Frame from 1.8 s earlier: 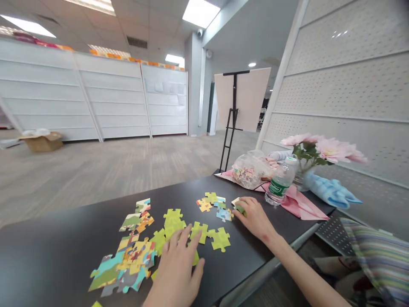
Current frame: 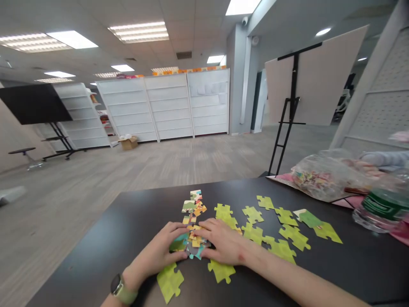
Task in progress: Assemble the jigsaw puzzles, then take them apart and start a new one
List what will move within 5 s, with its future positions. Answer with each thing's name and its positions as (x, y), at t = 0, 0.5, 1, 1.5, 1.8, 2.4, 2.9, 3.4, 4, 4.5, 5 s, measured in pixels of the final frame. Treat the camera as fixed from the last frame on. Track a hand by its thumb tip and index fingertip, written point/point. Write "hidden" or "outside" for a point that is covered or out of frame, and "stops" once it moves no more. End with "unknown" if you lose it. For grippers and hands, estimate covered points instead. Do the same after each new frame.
teal and green puzzle piece: (179, 243) (168, 232) (170, 228) (170, 228) (170, 228) (170, 228) hidden hidden hidden hidden hidden
gray and teal puzzle piece: (197, 251) (209, 237) (205, 222) (206, 230) stops
yellow patterned puzzle piece: (189, 219) (189, 219) (191, 221) (190, 226) stops
left hand: (185, 253)/(193, 232) (166, 222)/(168, 220) (188, 250)/(198, 228) (179, 252)/(195, 242) (180, 235)/(188, 227) (190, 234)/(193, 227) (180, 223)/(182, 222) (193, 206)/(195, 198) (175, 201)/(179, 198) (186, 211)/(192, 205) (183, 209)/(187, 201)
right hand: (203, 255)/(194, 235) (222, 211)/(218, 211) (209, 233)/(207, 232) (219, 206)/(212, 202) (218, 216)/(214, 210) (224, 213)/(216, 216) (230, 208)/(219, 205) (228, 211)/(216, 210) (205, 208)/(199, 207) (206, 199)/(199, 198) (201, 197)/(196, 192)

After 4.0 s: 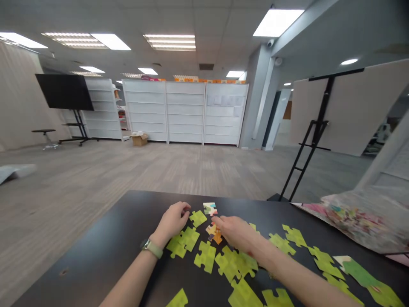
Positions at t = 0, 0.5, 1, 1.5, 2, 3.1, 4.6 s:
green-backed corner puzzle piece: (178, 299) (178, 299) (178, 299) (178, 299) (178, 299) outside outside
green-backed puzzle piece: (244, 296) (244, 296) (244, 296) (244, 296) (244, 296) (243, 287) outside
orange patterned puzzle piece: (215, 232) (220, 225) (220, 230) hidden hidden hidden hidden
left hand: (188, 213)/(191, 210) (200, 229)/(206, 222) (196, 224)/(200, 216) (207, 237)/(210, 224) (230, 280)/(239, 270) (197, 300)/(209, 270) outside/(226, 292)
right hand: (222, 230)/(214, 227) (224, 219)/(215, 215) (217, 214)/(211, 207) (278, 266)/(268, 252) (285, 298)/(272, 275) outside/(237, 258) (271, 296)/(263, 262)

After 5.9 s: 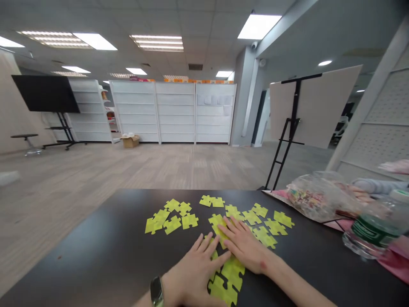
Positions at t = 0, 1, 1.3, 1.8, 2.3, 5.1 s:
left hand: outside/(233, 250) outside/(203, 250) (203, 267)/(207, 229) (192, 269)/(199, 229) (195, 252)/(199, 227) (209, 280)/(225, 260)
right hand: (222, 241)/(218, 224) (209, 261)/(201, 240) (239, 251)/(237, 234) (198, 218)/(201, 202) (241, 259)/(235, 227) outside

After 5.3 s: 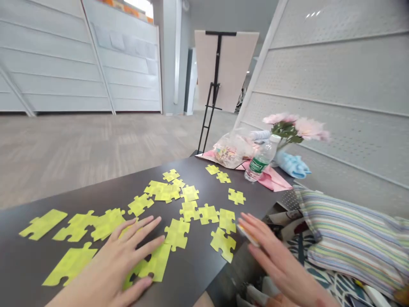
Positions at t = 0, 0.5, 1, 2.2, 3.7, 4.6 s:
orange and green puzzle piece: (248, 235) (189, 199) (181, 210) (181, 212) (206, 186) (206, 186)
left hand: (145, 275)/(163, 240) (101, 284)/(114, 243) unknown
right hand: (251, 251)/(240, 225) (183, 221)/(182, 198) (210, 212)/(217, 193) (182, 218)/(177, 189) (180, 241)/(167, 224) (141, 196)/(140, 182)

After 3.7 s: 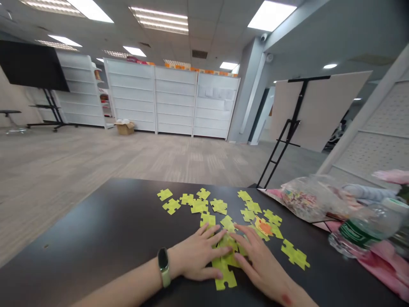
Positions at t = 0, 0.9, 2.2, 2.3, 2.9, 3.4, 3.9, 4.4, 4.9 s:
green-backed puzzle piece: (165, 194) (165, 194) (165, 194) (165, 194) (165, 194) (165, 194) (165, 194) (164, 194) (181, 198)
left hand: (226, 277)/(233, 245) (193, 246)/(198, 242) (191, 238)/(194, 226) (191, 239)/(194, 231) (183, 237)/(188, 215) (190, 242)/(200, 230) (188, 236)/(197, 222) (190, 218)/(191, 199) (171, 263)/(184, 223)
right hand: (234, 256)/(226, 235) (210, 204)/(210, 194) outside/(124, 276) outside/(117, 290) (239, 257)/(237, 230) (201, 281)/(194, 250) (243, 260)/(244, 236) (236, 259)/(234, 231) (197, 282)/(196, 233)

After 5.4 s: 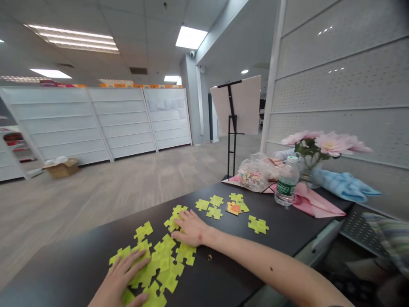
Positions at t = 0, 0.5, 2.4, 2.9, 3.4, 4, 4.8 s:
orange and green puzzle piece: (234, 208) (233, 212) (220, 235) stops
teal and red corner puzzle piece: hidden hidden (237, 241) (223, 273) (212, 272) stops
blue and yellow puzzle piece: (258, 225) (258, 225) (258, 225) (258, 225) (247, 270) (238, 240) (236, 244)
green-backed puzzle piece: hidden (196, 274) (196, 274) (196, 274) (196, 274) (196, 274) (194, 290)
green-backed puzzle piece: hidden hidden hidden (173, 285) (172, 287) (173, 293) outside
right hand: (171, 236)/(173, 222) (228, 216)/(225, 211) (241, 258)/(236, 247) (231, 274)/(225, 260) (262, 296)/(249, 274) (245, 249)/(239, 247) (194, 280)/(189, 270)

